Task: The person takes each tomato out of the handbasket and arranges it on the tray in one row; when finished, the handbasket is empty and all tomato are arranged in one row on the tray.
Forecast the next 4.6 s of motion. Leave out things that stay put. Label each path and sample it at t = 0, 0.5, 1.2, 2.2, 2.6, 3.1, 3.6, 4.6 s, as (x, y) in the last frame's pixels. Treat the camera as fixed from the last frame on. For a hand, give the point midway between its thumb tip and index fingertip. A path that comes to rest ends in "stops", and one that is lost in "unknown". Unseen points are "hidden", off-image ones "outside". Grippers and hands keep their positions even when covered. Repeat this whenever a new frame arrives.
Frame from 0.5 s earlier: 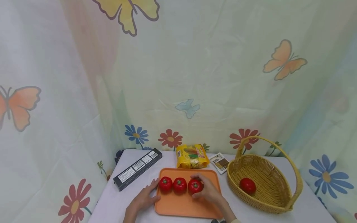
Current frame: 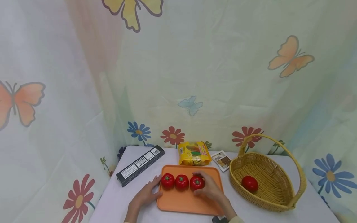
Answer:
red tomato: (250, 183) (250, 183) (250, 183) (250, 183) (250, 183) (250, 181) (250, 178) (248, 176)
right hand: (200, 183) (200, 182) (203, 179) (243, 169) (251, 175) (254, 175) (254, 169) (252, 173)

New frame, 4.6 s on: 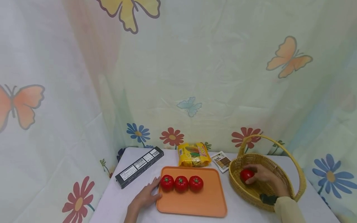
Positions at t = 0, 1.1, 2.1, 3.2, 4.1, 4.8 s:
red tomato: (248, 177) (245, 174) (237, 172) (216, 182) (212, 184) (211, 184)
right hand: (252, 174) (251, 172) (240, 171) (221, 180) (215, 183) (214, 183)

